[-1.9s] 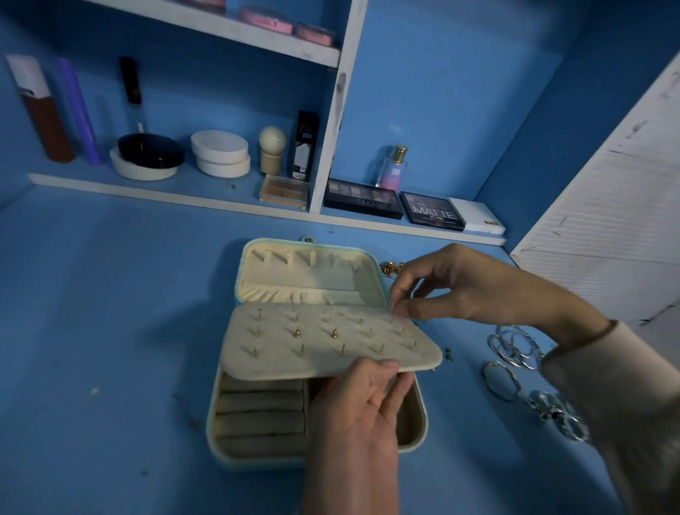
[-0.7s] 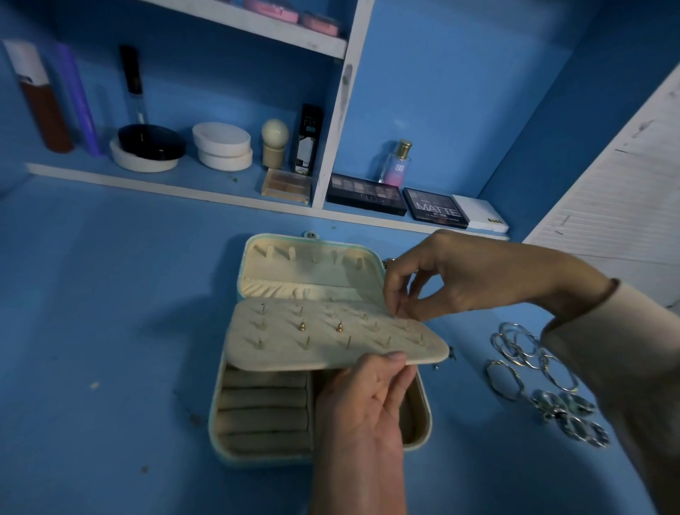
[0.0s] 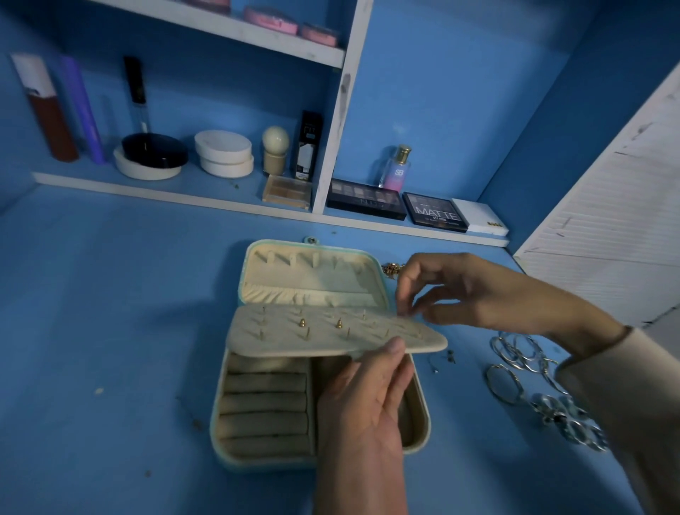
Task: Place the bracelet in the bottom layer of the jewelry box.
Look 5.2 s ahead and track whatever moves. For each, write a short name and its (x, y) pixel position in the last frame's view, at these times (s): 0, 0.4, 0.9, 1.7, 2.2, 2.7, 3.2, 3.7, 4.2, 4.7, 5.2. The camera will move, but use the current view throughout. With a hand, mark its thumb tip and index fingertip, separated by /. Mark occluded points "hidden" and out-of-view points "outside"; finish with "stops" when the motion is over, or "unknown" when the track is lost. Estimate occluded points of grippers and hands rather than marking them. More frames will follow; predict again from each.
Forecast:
cream earring holder panel: (335, 330) (334, 285) (325, 257) (322, 259) stops
dark round stud earring: hidden (435, 348) (435, 348) (435, 348) (435, 348) (435, 348) (432, 347) (415, 308) (277, 288) (266, 291) (265, 288)
left hand: (453, 387)/(411, 334) (415, 342)/(392, 299) (276, 271)/(282, 247) (268, 286)/(265, 257) (270, 283)/(266, 255) (270, 285)/(266, 257) (271, 284)/(266, 257) (271, 284)/(268, 256) (264, 283)/(271, 257) stops
right hand: (420, 316)/(401, 306) (413, 303)/(415, 294) (397, 272)/(399, 265) (404, 286)/(391, 272) (451, 336)/(444, 337) (445, 348)/(436, 344) (435, 353)/(428, 345) (420, 310)/(415, 309) (281, 289)/(275, 285) (272, 292)/(266, 286) (276, 287)/(267, 282)

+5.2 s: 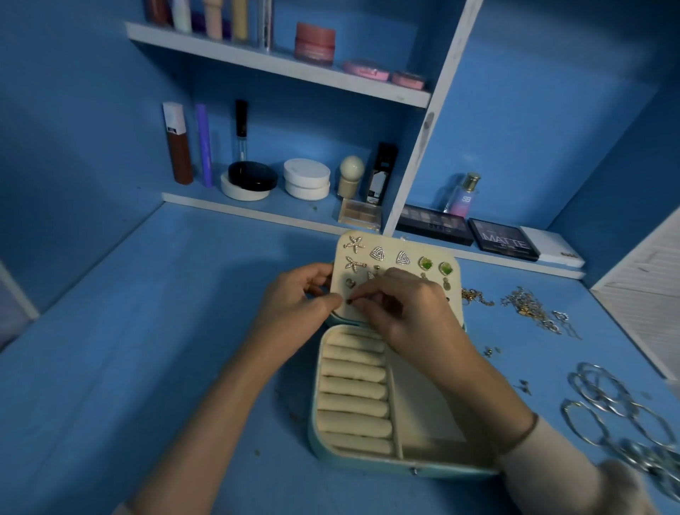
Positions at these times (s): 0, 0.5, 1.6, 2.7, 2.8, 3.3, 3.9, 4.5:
cream earring holder panel: (396, 279) (396, 279) (396, 279) (396, 279) (396, 279) (396, 279) (400, 281) (416, 286)
left hand: (342, 297)/(358, 275) (340, 295)/(357, 272) (343, 298)/(351, 274) (345, 301)/(363, 276) (344, 302)/(358, 278) (348, 304)/(352, 274) (347, 301)/(351, 275) (358, 311)/(357, 282)
right hand: (358, 301)/(350, 296) (498, 310)/(491, 309) (502, 344)/(491, 338) (505, 345)/(506, 347) (503, 347)/(506, 348) (509, 353)/(502, 352) (505, 355)/(505, 357) (508, 345)/(507, 346)

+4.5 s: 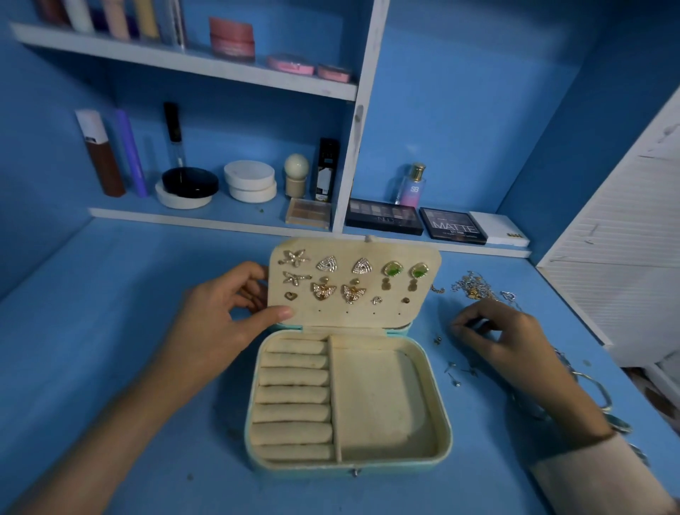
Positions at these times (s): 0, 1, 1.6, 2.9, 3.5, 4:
cream earring holder panel: (351, 284) (357, 357) (358, 356) (360, 355) (360, 343) (353, 282)
left hand: (297, 314)/(289, 286) (274, 332)/(277, 330) (273, 330)/(276, 329) (270, 333)/(276, 331) (271, 333)/(276, 321) (291, 312)/(281, 290)
right hand: (456, 330)/(454, 332) (296, 312)/(289, 316) (291, 318)/(285, 321) (285, 321)/(282, 326) (369, 290)/(353, 302) (465, 273)/(412, 296)

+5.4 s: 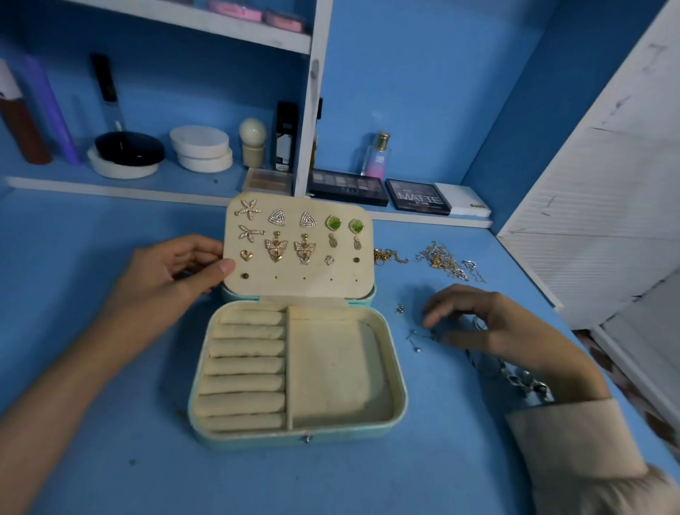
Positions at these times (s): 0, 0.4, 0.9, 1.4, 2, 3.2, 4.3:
small silver stud earring: (433, 337) (427, 334) (408, 292) (282, 277) (273, 280) stops
right hand: (438, 345)/(426, 331) (427, 343)/(427, 335) (408, 296)/(410, 295) (287, 277)/(285, 276) (278, 278)/(274, 277) (407, 293)/(399, 295) (399, 308)/(396, 304)

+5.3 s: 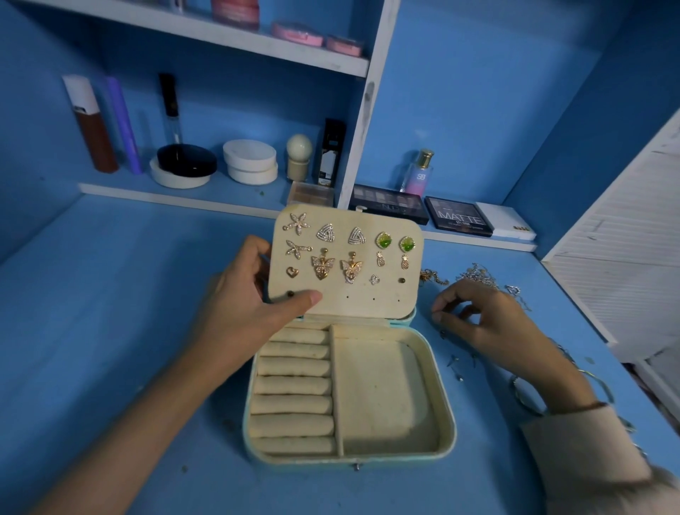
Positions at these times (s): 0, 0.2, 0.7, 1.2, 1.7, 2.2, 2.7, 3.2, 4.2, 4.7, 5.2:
cream earring holder panel: (345, 262) (346, 263) (360, 284) (366, 333) (371, 335) (373, 334) (373, 331) (375, 336) (373, 336) (372, 341) (374, 332)
left hand: (319, 295)/(284, 267) (320, 297)/(285, 270) (326, 309)/(293, 281) (286, 320)/(296, 310) (300, 316)/(295, 313) (299, 313)/(294, 314) (298, 308)/(294, 312) (297, 312)/(292, 314) (299, 306)/(292, 312) (299, 307)/(291, 312) (298, 303)/(295, 308)
right hand: (434, 316)/(433, 315) (435, 317)/(434, 316) (438, 312)/(436, 312) (393, 277)/(394, 275) (329, 303)/(323, 304) (325, 306)/(319, 308) (320, 310)/(318, 308) (323, 310)/(317, 310) (332, 310)/(320, 312) (328, 310)/(318, 314) (329, 302)/(319, 296)

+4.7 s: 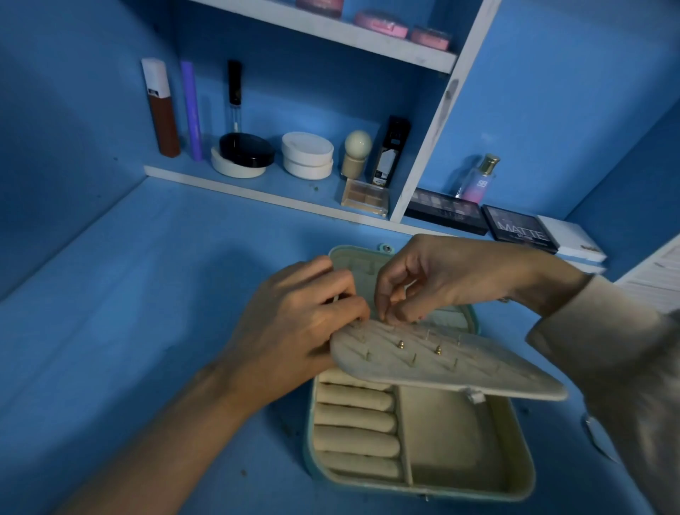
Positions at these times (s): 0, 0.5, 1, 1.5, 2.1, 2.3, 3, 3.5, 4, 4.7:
cream earring holder panel: (439, 359) (441, 350) (434, 297) (416, 273) (412, 270) stops
small silver stud earring: (521, 388) (521, 388) (521, 388) (521, 388) (521, 388) (521, 388) (515, 371) (450, 313) (415, 317) (408, 308)
left hand: (365, 314)/(353, 318) (363, 310)/(357, 314) (389, 312)/(370, 268) (377, 293)/(356, 227) (373, 296)/(353, 229) (370, 296)/(352, 230) (372, 296)/(353, 229) (381, 298)/(356, 231) (374, 295)/(355, 228) (375, 296)/(355, 226)
right hand: (391, 320)/(382, 324) (394, 312)/(383, 305) (519, 262)/(478, 288) (526, 283)/(482, 274) (537, 368)/(532, 369) (536, 388)/(521, 380) (523, 380)/(519, 376) (456, 317)/(453, 317) (422, 320)/(426, 322) (415, 309)/(415, 308)

